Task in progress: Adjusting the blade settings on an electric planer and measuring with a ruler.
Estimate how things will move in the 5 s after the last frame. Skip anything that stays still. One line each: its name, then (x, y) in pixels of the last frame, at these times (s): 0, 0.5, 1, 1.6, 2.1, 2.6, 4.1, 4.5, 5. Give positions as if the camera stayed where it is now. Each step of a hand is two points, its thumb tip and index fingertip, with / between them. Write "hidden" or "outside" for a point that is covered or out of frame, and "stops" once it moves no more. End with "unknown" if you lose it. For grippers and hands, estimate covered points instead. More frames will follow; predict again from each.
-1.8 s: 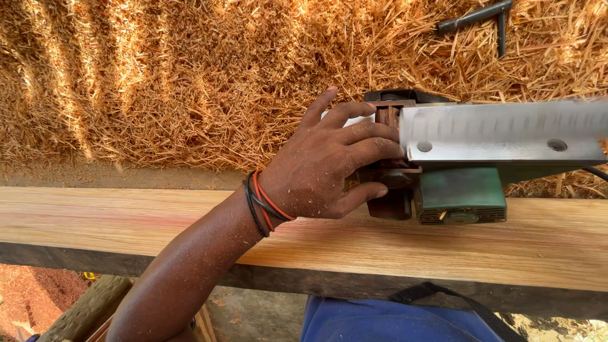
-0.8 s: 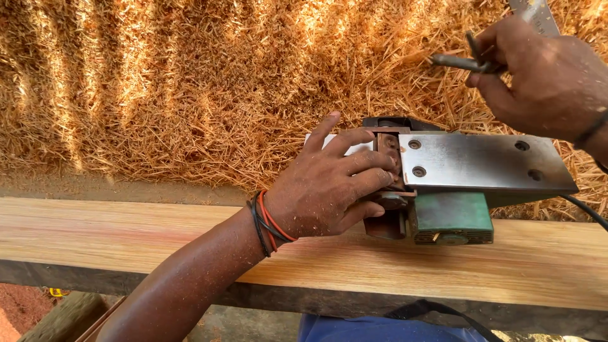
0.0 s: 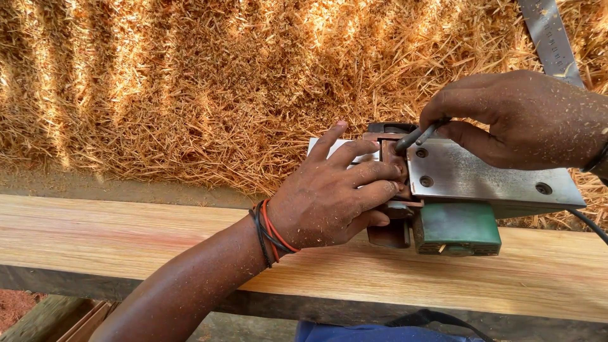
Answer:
T-handle socket wrench: (415, 136) (415, 135) (423, 131) (414, 136) (412, 136) (413, 136) (419, 177) stops
left hand: (381, 223)/(392, 191) (375, 225)/(400, 188) (371, 225)/(398, 188) (373, 226)/(398, 187) (378, 223)/(399, 186) (379, 223)/(397, 187) (378, 224)/(393, 177) stops
right hand: (444, 139)/(425, 122) (456, 128)/(427, 131) (461, 134)/(421, 141) (435, 139)/(417, 122) (431, 128)/(437, 124) (430, 124)/(434, 121) (467, 176)/(422, 169) (462, 175)/(428, 160) (451, 189)/(423, 150)

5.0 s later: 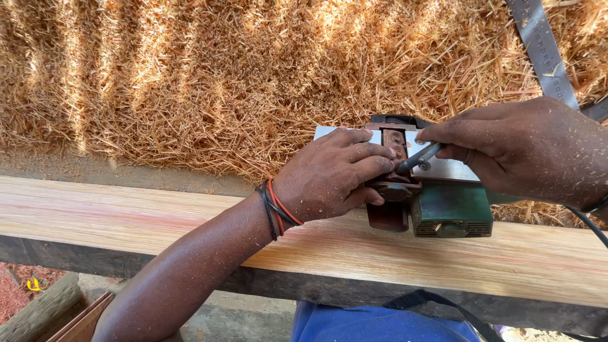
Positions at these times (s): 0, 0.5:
T-handle socket wrench: (418, 158) (424, 169)
right hand: (448, 174)/(422, 138) (463, 161)/(439, 157)

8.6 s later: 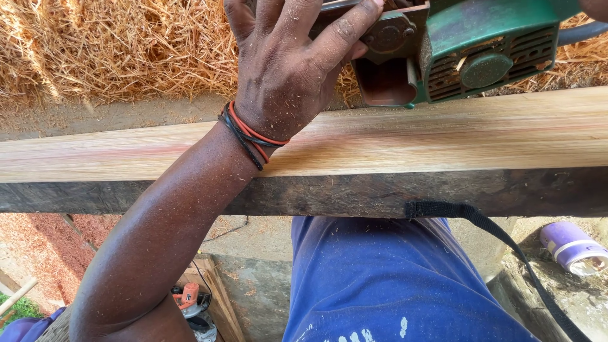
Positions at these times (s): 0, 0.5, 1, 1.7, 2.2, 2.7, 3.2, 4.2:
green electric planer: (461, 28) (459, 30) (437, 31) (428, 25) (425, 16) (421, 19) (425, 11) (430, 17)
left hand: (346, 50)/(371, 8) (347, 50)/(370, 5) (336, 54)/(358, 15) (335, 57)/(350, 22) (332, 54)/(344, 20) (333, 56)/(343, 26) (327, 46)/(344, 32) (341, 74)/(349, 26)

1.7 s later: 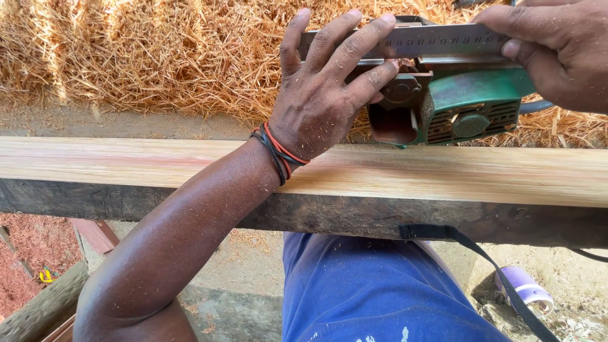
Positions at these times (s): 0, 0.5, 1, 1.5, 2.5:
steel ruler: (423, 42) (427, 40) (424, 45) (421, 11) (417, 21)
left hand: (369, 96)/(388, 72) (368, 93)/(385, 70) (368, 94)/(382, 73) (365, 86)/(382, 78) (371, 109)/(387, 74)
right hand: (510, 40)/(481, 28) (506, 45)/(482, 20) (503, 51)/(479, 25) (506, 18)/outside (496, 21)/(469, 14)

